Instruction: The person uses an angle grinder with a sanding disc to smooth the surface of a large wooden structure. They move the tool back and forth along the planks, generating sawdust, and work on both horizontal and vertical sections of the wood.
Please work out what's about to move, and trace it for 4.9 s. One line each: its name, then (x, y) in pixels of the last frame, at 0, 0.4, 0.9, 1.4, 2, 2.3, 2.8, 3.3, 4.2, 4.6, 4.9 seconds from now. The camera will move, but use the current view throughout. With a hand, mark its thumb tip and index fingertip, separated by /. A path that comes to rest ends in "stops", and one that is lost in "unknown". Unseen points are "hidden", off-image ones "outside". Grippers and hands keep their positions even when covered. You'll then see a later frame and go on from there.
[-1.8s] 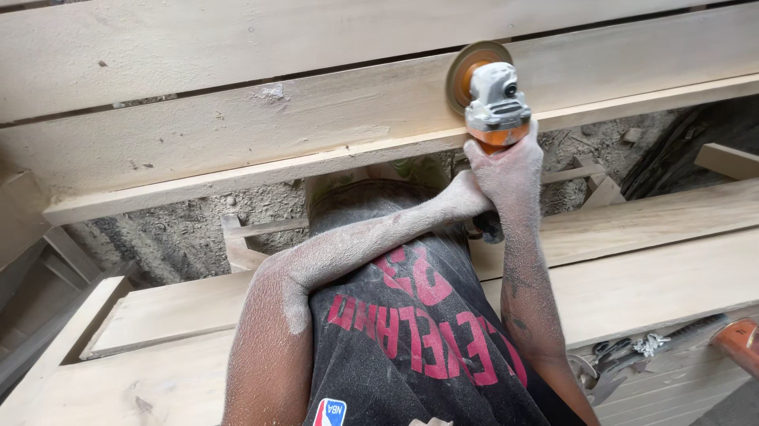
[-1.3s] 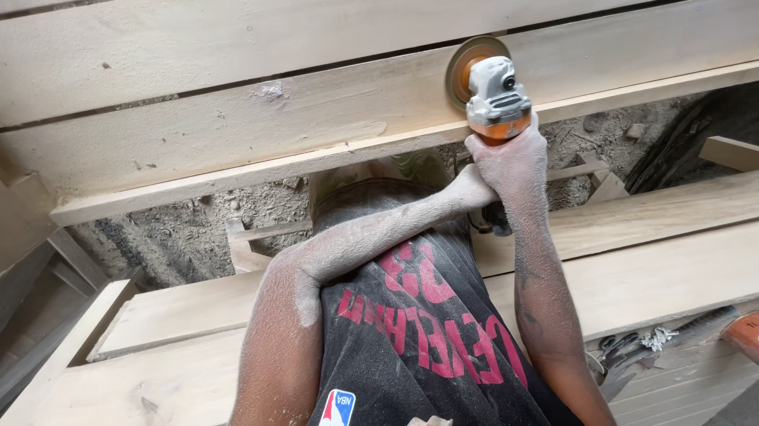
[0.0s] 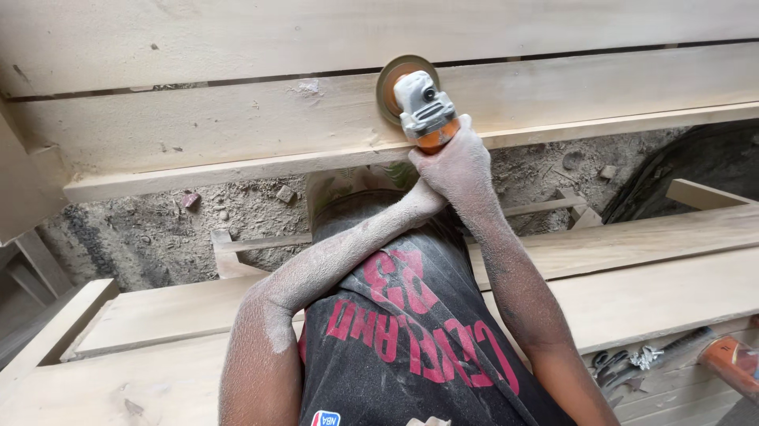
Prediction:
orange and grey angle grinder: (431, 124) (529, 118) (462, 111) (391, 106) (362, 120) (375, 116) (368, 119) (381, 110) (353, 112) (375, 109) (334, 106)
left hand: (469, 183)/(467, 164) (538, 192)/(535, 180) (488, 180)/(487, 161) (434, 174)/(433, 150) (411, 191)/(408, 163) (418, 187)/(415, 154) (414, 181)/(412, 149) (423, 173)/(425, 145) (405, 182)/(405, 154) (419, 193)/(415, 165) (394, 179)/(393, 160)
right hand: (413, 155)/(450, 131) (502, 143)/(532, 125) (437, 142)/(477, 121) (367, 146)/(406, 121) (342, 158)/(373, 126) (351, 153)/(385, 126) (346, 155)/(381, 127) (357, 148)/(395, 119) (336, 152)/(370, 122) (348, 149)/(378, 131) (308, 147)/(330, 122)

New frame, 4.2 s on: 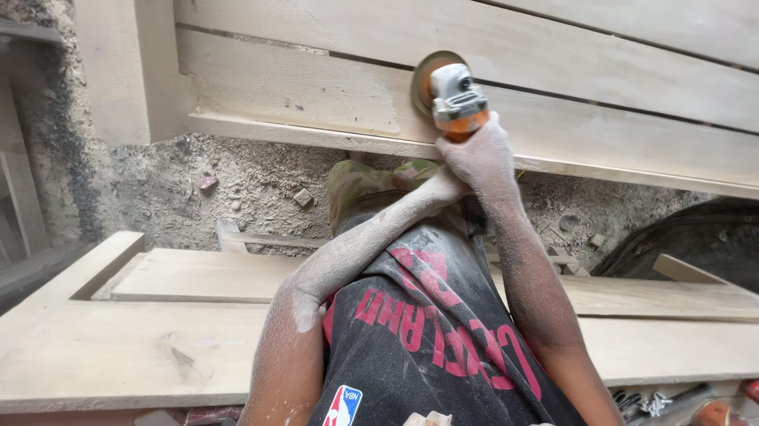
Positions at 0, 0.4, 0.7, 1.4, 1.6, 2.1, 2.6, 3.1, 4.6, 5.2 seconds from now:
orange and grey angle grinder: (460, 115) (480, 117) (444, 107) (501, 95) (477, 97) (454, 104) (525, 110) (593, 128) (503, 130) (528, 129)
left hand: (492, 186)/(488, 165) (500, 200)/(492, 177) (477, 184)/(471, 170) (514, 184)/(500, 191) (463, 150)/(452, 153) (467, 117)/(446, 147) (544, 122)/(511, 150) (616, 142)/(575, 164) (523, 143)/(495, 178) (546, 145)/(523, 173)
right hand: (442, 145)/(476, 126) (455, 144)/(482, 135) (420, 135)/(442, 117) (473, 121)/(489, 108) (454, 122)/(476, 105) (434, 131)/(457, 122) (506, 129)/(520, 120) (576, 148)/(582, 146) (500, 154)/(503, 124) (523, 159)/(527, 133)

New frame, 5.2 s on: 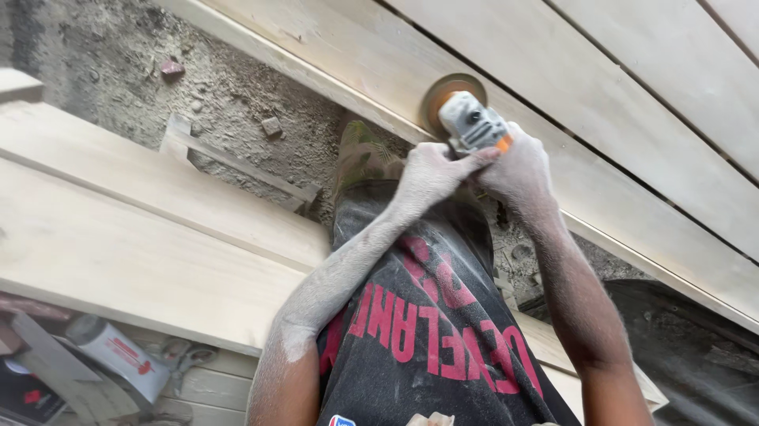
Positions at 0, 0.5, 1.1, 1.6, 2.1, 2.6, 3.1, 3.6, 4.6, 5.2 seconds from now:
orange and grey angle grinder: (485, 135) (467, 129) (565, 186) (471, 137) (428, 108) (541, 171) (609, 215) (539, 173) (651, 240) (663, 234)
left hand: (492, 158)/(463, 180) (472, 149)/(450, 165) (571, 205)/(541, 217) (483, 155)/(462, 168) (434, 128)/(417, 142) (547, 194)/(522, 204) (615, 236)/(585, 243) (550, 196)/(525, 201) (670, 264)/(636, 266) (683, 262)/(640, 264)
right hand: (468, 164)/(485, 139) (448, 159)/(477, 138) (545, 210)/(563, 185) (463, 160)/(491, 137) (420, 135)/(453, 118) (520, 208)/(559, 184) (589, 244)/(618, 218) (529, 194)/(549, 180) (628, 264)/(645, 240) (635, 256)/(656, 240)

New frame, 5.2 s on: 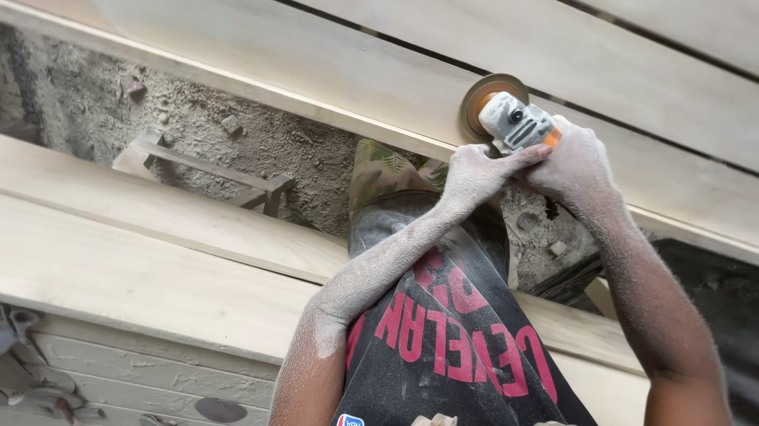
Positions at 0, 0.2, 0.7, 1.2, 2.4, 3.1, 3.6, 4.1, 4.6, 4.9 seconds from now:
orange and grey angle grinder: (531, 131) (472, 111) (318, 53) (167, 11) (521, 141) (628, 168) (492, 115) (308, 19) outside outside
left hand: (541, 157)/(516, 177) (482, 135)/(460, 158) (321, 77)/(323, 105) (165, 29)/(196, 63) (533, 167)/(509, 179) (647, 197)/(604, 209) (505, 139)/(483, 155) (308, 42)/(316, 82) outside/(189, 45) outside/(118, 36)
right hand: (508, 168)/(539, 144) (447, 149)/(477, 119) (301, 91)/(323, 72) (168, 53)/(197, 32) (509, 182)/(535, 153) (602, 204)/(631, 179) (475, 144)/(496, 123) (303, 68)/(326, 46) (135, 14)/outside (59, 2)/outside

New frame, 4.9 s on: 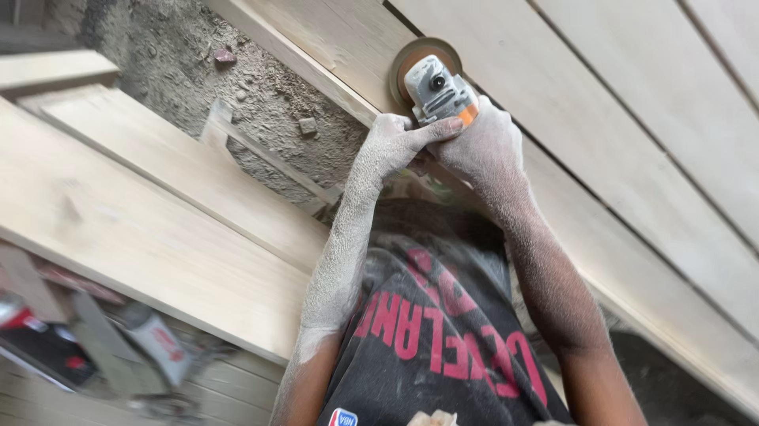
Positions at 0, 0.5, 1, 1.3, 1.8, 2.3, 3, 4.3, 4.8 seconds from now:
orange and grey angle grinder: (448, 106) (345, 31) (423, 84) (492, 123) (437, 126) (343, 46) (353, 48) (358, 37) (464, 126)
left hand: (454, 131)/(427, 153) (348, 56)/(339, 85) (424, 106)/(408, 124) (492, 148)/(463, 167) (438, 151)/(419, 163) (336, 64)/(341, 91) (350, 79)/(358, 100) (356, 64)/(361, 87) (468, 151)/(438, 156)
right hand: (422, 132)/(452, 109) (304, 64)/(353, 46) (387, 120)/(425, 103) (464, 147)/(488, 137) (411, 145)/(441, 111) (327, 78)/(363, 60) (326, 85)/(353, 69) (334, 79)/(355, 69) (436, 152)/(453, 134)

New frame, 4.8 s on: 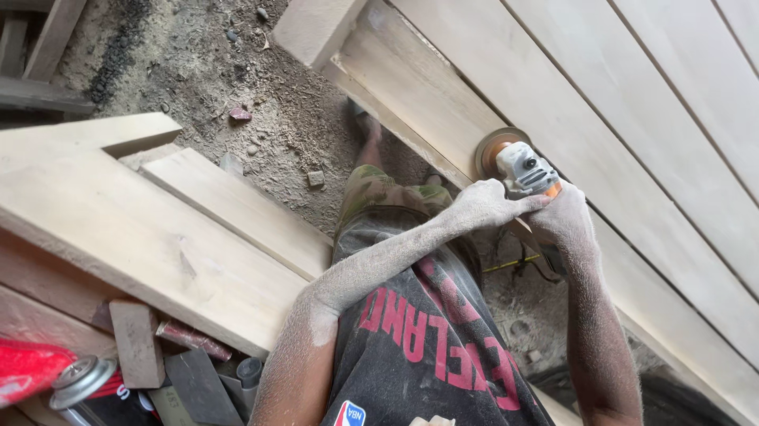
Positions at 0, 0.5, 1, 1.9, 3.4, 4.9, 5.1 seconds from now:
orange and grey angle grinder: (535, 182) (539, 185) (544, 191) (504, 165) (486, 147) (582, 241) (560, 221)
left hand: (547, 203)/(500, 207) (544, 209)/(505, 215) (552, 199)/(514, 233) (508, 171)/(481, 206) (485, 157)/(459, 187) (575, 254)/(545, 272) (559, 234)/(531, 255)
right hand: (514, 204)/(525, 189) (517, 190)/(524, 184) (525, 209)/(544, 196) (486, 187)/(506, 175) (466, 164)/(487, 158) (564, 258)/(581, 251) (540, 244)/(558, 241)

